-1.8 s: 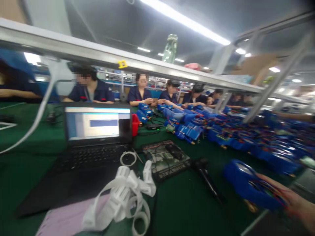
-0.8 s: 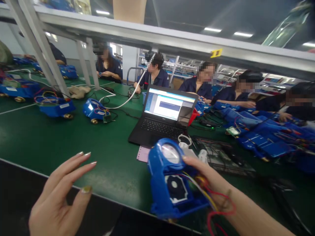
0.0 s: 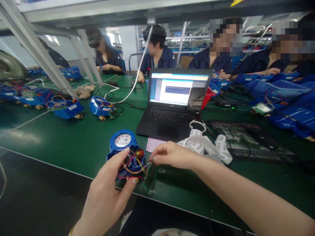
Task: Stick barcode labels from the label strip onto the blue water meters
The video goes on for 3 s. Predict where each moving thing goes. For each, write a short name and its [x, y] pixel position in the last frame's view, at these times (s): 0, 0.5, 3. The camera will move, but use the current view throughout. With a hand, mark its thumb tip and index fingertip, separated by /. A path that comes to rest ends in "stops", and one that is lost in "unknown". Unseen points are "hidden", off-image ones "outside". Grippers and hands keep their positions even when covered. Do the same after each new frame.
blue water meter with wired circuit board: [126, 156] [122, 154] [108, 146]
black computer mouse: [267, 140] [267, 140] [256, 131]
left hand: [130, 176]/[127, 153] [139, 188]/[159, 157] unknown
right hand: [151, 160]/[151, 163] [156, 164]/[157, 164] [253, 130]/[254, 125]

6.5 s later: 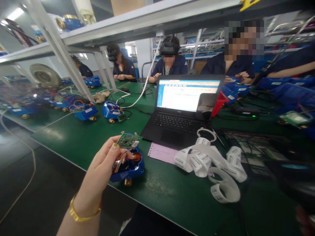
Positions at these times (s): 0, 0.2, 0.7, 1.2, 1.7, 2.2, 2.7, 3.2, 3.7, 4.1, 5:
blue water meter with wired circuit board: [127, 164] [127, 163] [126, 160] [125, 156] stops
white barcode label strip: [209, 165] [209, 165] [209, 165] [200, 161] [199, 161] [202, 159] [208, 163] [211, 162] [211, 164] [207, 160] [209, 156]

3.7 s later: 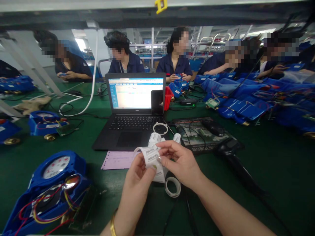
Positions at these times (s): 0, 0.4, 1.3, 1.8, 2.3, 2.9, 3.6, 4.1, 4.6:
blue water meter with wired circuit board: [52, 191] [52, 191] [52, 191] [52, 191] [52, 191] [52, 191] [51, 193] [71, 192] [70, 189]
white barcode label strip: [157, 163] [154, 159] [152, 156] [150, 161] [150, 161] [147, 166] [134, 183] stops
single barcode sticker: hidden hidden hidden hidden [150, 160] [163, 164] [140, 208] [69, 227] [62, 215]
left hand: [157, 165]/[153, 151] [154, 162]/[155, 158] [151, 156]/[152, 152] [143, 153]/[145, 150] [152, 162]/[153, 158] [144, 163]/[151, 173] [55, 220]/[69, 207] [45, 169]/[47, 183] [52, 163]/[56, 175]
right hand: [160, 158]/[157, 147] [162, 148]/[161, 149] [160, 156]/[159, 153] [159, 162]/[154, 157] [159, 161]/[154, 160] [166, 163]/[169, 164] [142, 199]/[150, 200] [80, 216]/[85, 220] [76, 205]/[77, 208]

